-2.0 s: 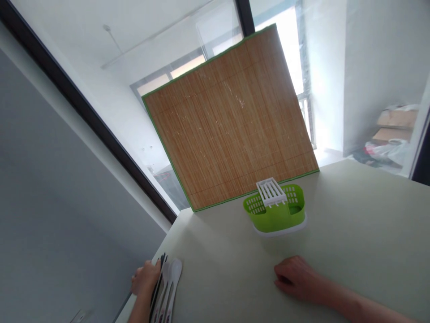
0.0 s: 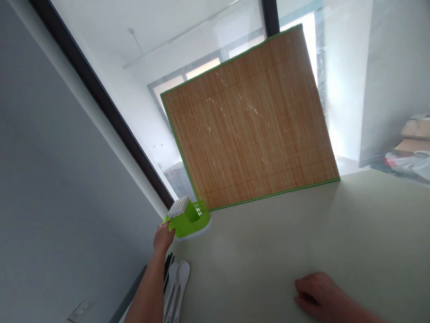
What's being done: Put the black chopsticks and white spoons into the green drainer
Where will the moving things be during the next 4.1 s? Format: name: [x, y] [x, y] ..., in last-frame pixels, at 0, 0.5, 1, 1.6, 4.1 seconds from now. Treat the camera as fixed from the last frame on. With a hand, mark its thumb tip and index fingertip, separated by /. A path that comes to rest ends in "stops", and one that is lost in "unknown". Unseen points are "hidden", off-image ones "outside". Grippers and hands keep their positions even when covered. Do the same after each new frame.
pair of black chopsticks: [167, 267] [167, 267] [167, 267] [167, 267] [160, 279]
pair of black chopsticks: [169, 267] [169, 267] [169, 267] [169, 267] [161, 278]
pair of black chopsticks: [170, 267] [170, 267] [170, 267] [170, 267] [163, 278]
left hand: [172, 228]/[170, 222] [250, 274]/[255, 262] [253, 273]/[257, 266] [253, 275]/[258, 268] [153, 299]/[153, 300]
right hand: [300, 299]/[307, 304] [298, 296]/[306, 302] [299, 296]/[305, 301] [299, 297]/[307, 304] [307, 308]/[312, 314]

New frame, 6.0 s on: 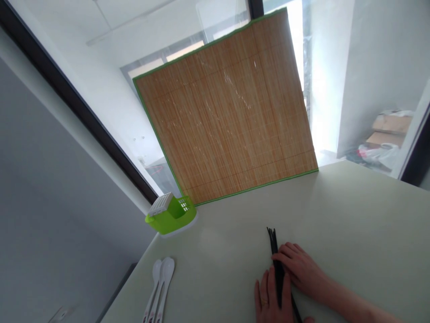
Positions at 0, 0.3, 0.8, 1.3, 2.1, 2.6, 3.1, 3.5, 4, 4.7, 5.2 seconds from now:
green utensil drainer: [172, 215] [172, 215] [172, 215] [172, 215] [172, 215] [172, 215] [172, 215] [172, 215] [175, 217] [198, 207] [259, 199]
pair of black chopsticks: [279, 274] [278, 281] [276, 289] [275, 296] [293, 299] [289, 264] stops
pair of black chopsticks: [280, 274] [281, 281] [278, 287] [278, 294] [295, 295] [293, 279] stops
pair of black chopsticks: [282, 274] [284, 281] [281, 287] [281, 293] [297, 294] [297, 278] stops
white plastic spoon: [153, 289] [153, 289] [154, 279] [160, 279] [220, 246] [311, 252] [307, 254] [303, 269] stops
white plastic spoon: [159, 289] [159, 289] [162, 278] [162, 279] [221, 246] [313, 252] [311, 254] [315, 271] stops
white plastic spoon: [165, 289] [165, 289] [167, 278] [164, 278] [223, 246] [317, 253] [315, 256] [331, 277] stops
left hand: [313, 320]/[288, 275] [237, 279]/[229, 258] [171, 289]/[153, 288] [159, 294]/[159, 294] [214, 266]/[216, 256] [303, 267]/[300, 247] [316, 282]/[314, 263] [306, 274]/[291, 242] [166, 206]/[153, 201] [192, 198]/[180, 191] [258, 190]/[245, 179]
right hand: [286, 267]/[273, 263] [286, 265]/[271, 260] [271, 294]/[255, 276] [266, 292]/[271, 293] [273, 259]/[273, 263] [314, 245]/[320, 250] [315, 251]/[312, 252] [317, 248]/[315, 249] [325, 244]/[324, 239] [319, 236]/[318, 236] [320, 236]/[319, 237]

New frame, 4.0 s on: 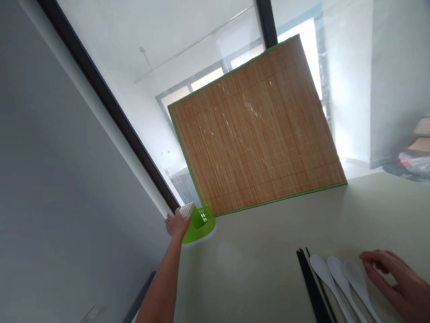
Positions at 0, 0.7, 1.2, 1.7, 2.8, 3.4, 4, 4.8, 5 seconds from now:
green utensil drainer: [198, 225] [219, 217] [281, 212] [294, 213] [295, 219] stops
pair of black chopsticks: [312, 287] [312, 287] [312, 287] [312, 287] [312, 287] [320, 297] [302, 316] [309, 322] [307, 316]
left hand: [191, 214]/[180, 209] [214, 207]/[203, 200] [280, 203]/[266, 191] [300, 205]/[284, 195] [316, 301]/[314, 282] [318, 302]/[316, 285] [293, 292]/[288, 286] [301, 286]/[306, 288] [301, 288]/[305, 288]
right hand: [365, 270]/[364, 264] [357, 260]/[356, 260] [358, 260]/[356, 261] [357, 262]/[353, 262] [354, 272]/[349, 271] [353, 274]/[347, 273] [339, 294]/[336, 296] [341, 292]/[339, 295] [341, 291]/[339, 294]

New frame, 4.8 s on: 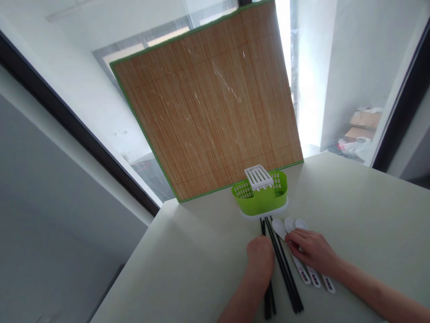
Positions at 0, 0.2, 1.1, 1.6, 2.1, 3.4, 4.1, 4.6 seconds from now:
pair of black chopsticks: [267, 271] [265, 267] [245, 224] [247, 228] [212, 174] [246, 179] stops
pair of black chopsticks: [282, 266] [282, 266] [282, 266] [282, 266] [282, 266] [282, 266] [269, 243] [266, 243]
pair of black chopsticks: [286, 266] [286, 266] [286, 266] [286, 266] [286, 266] [286, 266] [272, 243] [273, 262]
left hand: [263, 246]/[267, 247] [263, 248]/[266, 248] [246, 228]/[248, 225] [247, 226]/[248, 223] [213, 174]/[210, 169] [251, 215]/[248, 205] [264, 259]/[267, 254] [254, 253]/[260, 255]
right hand: [291, 244]/[290, 246] [291, 243]/[290, 246] [253, 237]/[255, 239] [253, 240]/[257, 243] [265, 222]/[260, 220] [274, 212]/[268, 208] [271, 218]/[266, 217] [270, 221]/[264, 221]

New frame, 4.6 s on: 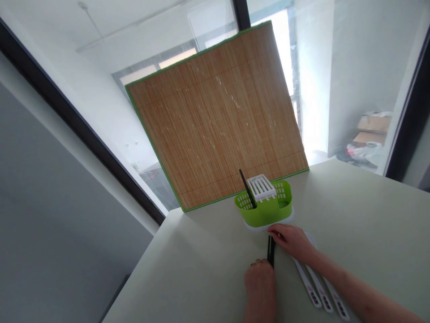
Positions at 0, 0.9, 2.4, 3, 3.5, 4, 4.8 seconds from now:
pair of black chopsticks: [270, 258] [249, 255] [258, 245] [259, 245] [222, 198] [239, 187] [245, 190]
left hand: [259, 269]/[265, 271] [251, 251]/[252, 253] [257, 245]/[257, 235] [256, 237]/[258, 233] [217, 197]/[214, 191] [237, 178]/[236, 179] [245, 183]/[244, 183]
right hand: [274, 233]/[269, 233] [265, 272]/[258, 260] [263, 263]/[259, 259] [262, 261]/[259, 260] [269, 242]/[264, 241] [273, 232]/[269, 233] [273, 232]/[270, 233]

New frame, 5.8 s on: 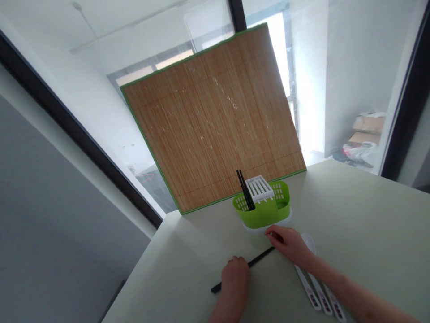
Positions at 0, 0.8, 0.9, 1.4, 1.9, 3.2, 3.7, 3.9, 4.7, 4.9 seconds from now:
pair of black chopsticks: [247, 266] [252, 238] [254, 239] [253, 244] [223, 198] [242, 190] stops
white plastic spoon: [300, 273] [300, 273] [300, 273] [300, 273] [300, 273] [300, 273] [300, 273] [299, 262] [282, 243] [263, 222]
left hand: [238, 268]/[244, 269] [257, 250]/[258, 247] [258, 251]/[260, 249] [250, 236]/[251, 232] [215, 193]/[212, 188] [232, 186]/[227, 182] [246, 225]/[245, 218] [258, 228]/[258, 223] [272, 232]/[274, 228] [253, 216]/[254, 210]
right hand: [270, 236]/[267, 237] [261, 261]/[265, 266] [262, 258]/[265, 263] [264, 264]/[269, 269] [265, 251]/[258, 240] [270, 238]/[265, 238] [285, 242]/[287, 240] [276, 232]/[281, 237] [278, 231]/[270, 225] [281, 222]/[274, 220]

